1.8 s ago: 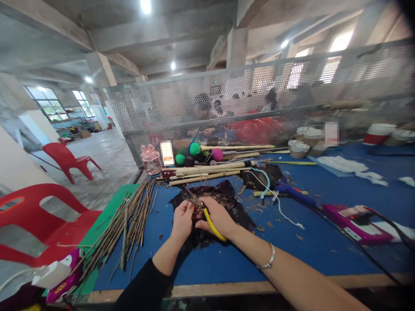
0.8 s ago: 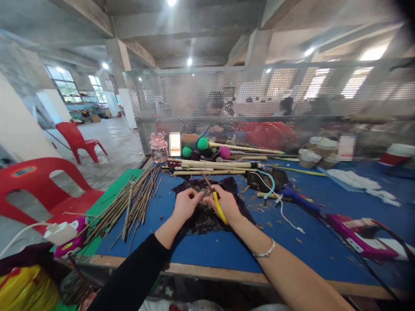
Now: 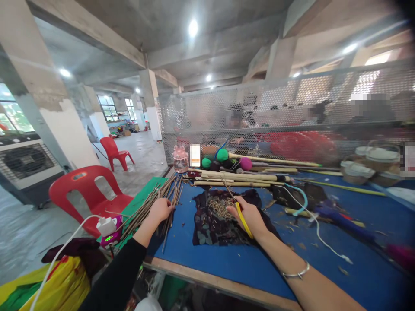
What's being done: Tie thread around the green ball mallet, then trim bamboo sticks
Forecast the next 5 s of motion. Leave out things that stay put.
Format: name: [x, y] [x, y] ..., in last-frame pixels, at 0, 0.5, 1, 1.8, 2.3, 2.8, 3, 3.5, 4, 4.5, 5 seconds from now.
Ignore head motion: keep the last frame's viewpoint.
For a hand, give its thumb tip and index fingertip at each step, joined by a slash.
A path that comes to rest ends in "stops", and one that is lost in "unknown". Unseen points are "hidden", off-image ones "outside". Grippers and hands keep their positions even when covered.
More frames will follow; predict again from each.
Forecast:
yellow-handled scissors: [237, 206] [239, 205] [245, 202] [239, 206] stops
thin brown bamboo stick: [170, 204] [167, 191] [224, 201] [234, 214] [233, 221] [235, 227] [233, 222] [231, 225] [224, 219] [229, 220] [230, 221]
left hand: [174, 207]/[172, 209] [169, 188]/[170, 190] [223, 186]/[219, 192] [234, 202]/[232, 205] [231, 201]/[230, 206] [230, 201]/[228, 205] [231, 202]/[230, 202] [230, 201]/[227, 205] [227, 198]/[224, 202] [232, 203]/[230, 200] [233, 204]/[228, 202]
right hand: [228, 206]/[231, 201] [230, 204]/[233, 200] [235, 201]/[236, 201] [227, 219]/[228, 201] [224, 217]/[231, 208] [224, 216]/[230, 207] [223, 218]/[227, 205] [223, 216]/[229, 207] [224, 214]/[228, 203] stops

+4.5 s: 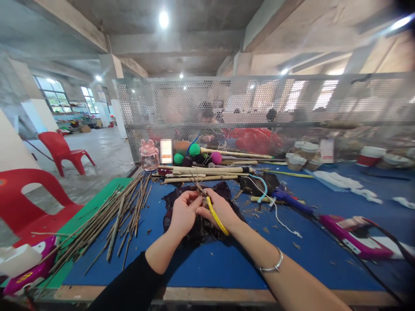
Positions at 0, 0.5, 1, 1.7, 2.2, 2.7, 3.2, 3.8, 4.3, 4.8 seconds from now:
thin brown bamboo stick: [200, 218] [202, 219] [201, 219] [201, 219] [201, 219] [200, 219] [201, 217] [200, 218] [198, 216] [200, 208]
right hand: [196, 211]/[200, 197] [195, 210]/[200, 198] [195, 210]/[200, 198] [194, 213]/[201, 201] [195, 210]/[202, 203] [195, 213]/[200, 200] [194, 213]/[197, 199] [196, 207]/[200, 201] [196, 210]/[201, 201] [193, 219]/[198, 195]

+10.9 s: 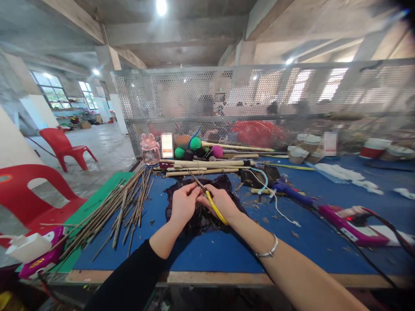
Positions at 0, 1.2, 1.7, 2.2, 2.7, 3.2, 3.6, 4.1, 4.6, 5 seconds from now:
left hand: [200, 188]/[201, 183] [203, 191]/[207, 188] [201, 190]/[206, 188] [200, 190]/[206, 191] [199, 189]/[205, 192] [201, 190]/[203, 187] [199, 188]/[204, 187] [200, 189]/[205, 189] [199, 189]/[203, 188] [198, 189]/[201, 185]
right hand: [198, 198]/[202, 195] [196, 207]/[199, 188] [197, 201]/[202, 194] [196, 207]/[200, 190] [196, 203]/[202, 196] [195, 205]/[200, 192] [197, 201]/[202, 194] [196, 203]/[201, 195] [198, 200]/[201, 195] [196, 205]/[198, 190]

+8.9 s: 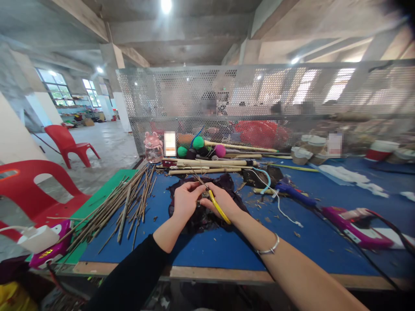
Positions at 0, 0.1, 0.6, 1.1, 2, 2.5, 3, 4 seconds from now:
thin brown bamboo stick: [204, 190] [203, 190] [204, 190] [202, 189] [200, 189] [201, 189] [200, 189] [199, 183]
right hand: [200, 201]/[202, 190] [201, 198]/[203, 191] [200, 199]/[203, 189] [199, 198]/[206, 192] [198, 201]/[203, 188] [199, 199]/[204, 192] [200, 199]/[204, 195] [198, 201]/[203, 181]

